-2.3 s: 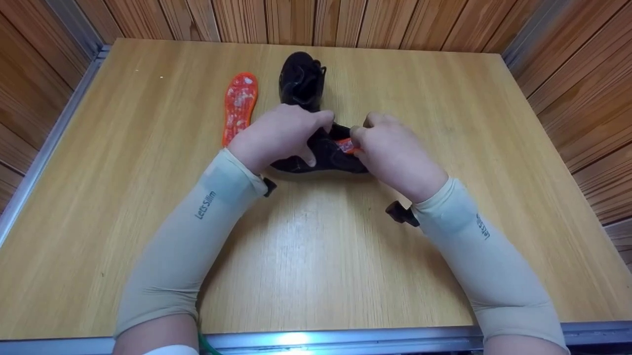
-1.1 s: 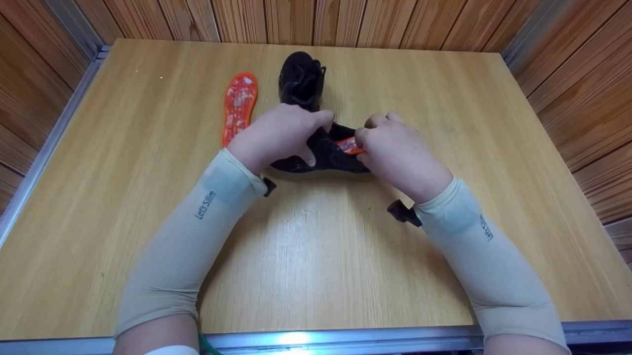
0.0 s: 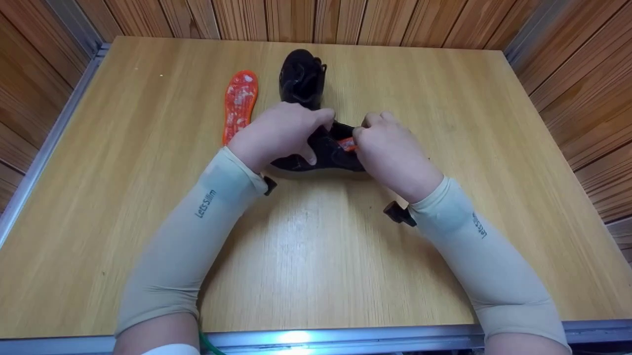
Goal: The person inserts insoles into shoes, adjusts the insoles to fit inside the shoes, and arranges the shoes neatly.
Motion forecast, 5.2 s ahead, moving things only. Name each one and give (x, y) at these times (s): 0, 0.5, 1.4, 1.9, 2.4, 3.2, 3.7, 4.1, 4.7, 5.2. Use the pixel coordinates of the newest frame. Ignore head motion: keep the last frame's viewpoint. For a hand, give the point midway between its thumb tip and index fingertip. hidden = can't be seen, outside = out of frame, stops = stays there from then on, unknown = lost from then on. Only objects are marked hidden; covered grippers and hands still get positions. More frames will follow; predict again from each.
right hand: (366, 144) (364, 145) (361, 151) (356, 149) (356, 147) (358, 152) (364, 152) (360, 148) (362, 153) (369, 158)

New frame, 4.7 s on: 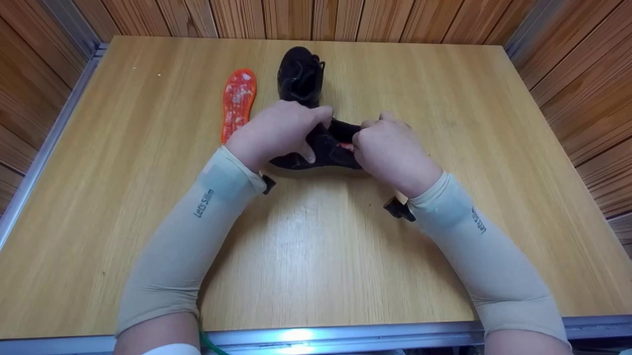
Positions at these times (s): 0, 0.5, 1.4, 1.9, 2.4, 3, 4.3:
left hand: (324, 147) (324, 147) (323, 148) (324, 147) (323, 147) (324, 147) (318, 132)
right hand: (361, 151) (368, 156) (362, 167) (362, 172) (364, 168) (364, 167) (339, 152)

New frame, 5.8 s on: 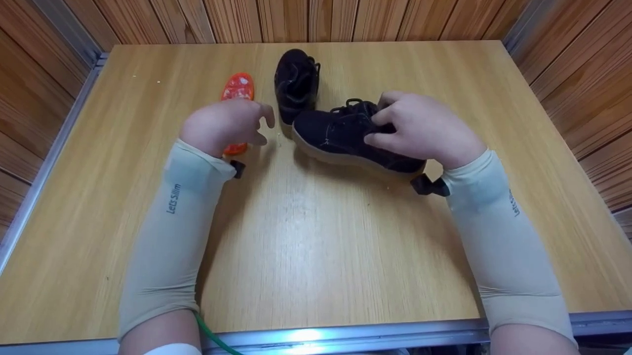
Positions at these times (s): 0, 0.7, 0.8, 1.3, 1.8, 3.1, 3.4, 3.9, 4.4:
black lace-up shoe: (357, 137) (376, 111) (379, 105) (386, 102) (383, 113) (382, 101) stops
left hand: (274, 139) (280, 141) (282, 141) (285, 144) (286, 147) (286, 148) (287, 146) (297, 105) (302, 107)
right hand: (379, 142) (392, 110) (393, 105) (399, 98) (398, 108) (378, 135) (372, 132) stops

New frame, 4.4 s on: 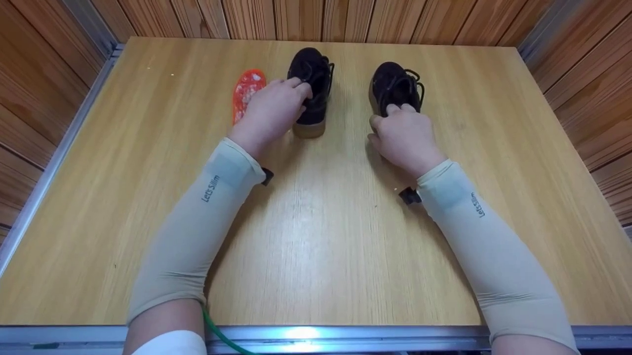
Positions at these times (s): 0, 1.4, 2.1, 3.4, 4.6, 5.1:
black lace-up shoe: (395, 103) (413, 93) stops
black lace-up shoe: (310, 92) (319, 100) (316, 101) (331, 120) (329, 162) (328, 161)
left hand: (313, 105) (309, 102) (282, 101) (284, 96) (316, 155) (314, 154)
right hand: (378, 133) (331, 73) (319, 91) (338, 114) (344, 158) (344, 161)

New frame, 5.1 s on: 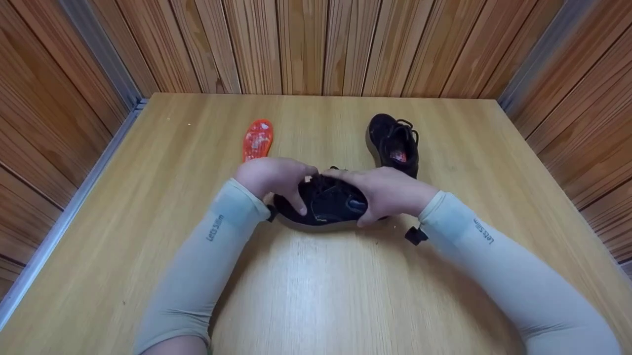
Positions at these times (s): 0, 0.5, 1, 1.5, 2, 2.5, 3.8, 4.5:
orange patterned insole: (257, 146) (259, 150) (276, 140) (304, 119) (330, 122) (362, 126) (392, 127) (408, 114)
left hand: (317, 194) (270, 164) (279, 143) (306, 132) (326, 139) (347, 150) (361, 160) (362, 176)
right hand: (345, 201) (345, 202) (349, 168) (361, 162) (361, 156) (369, 139) (389, 130) (409, 111)

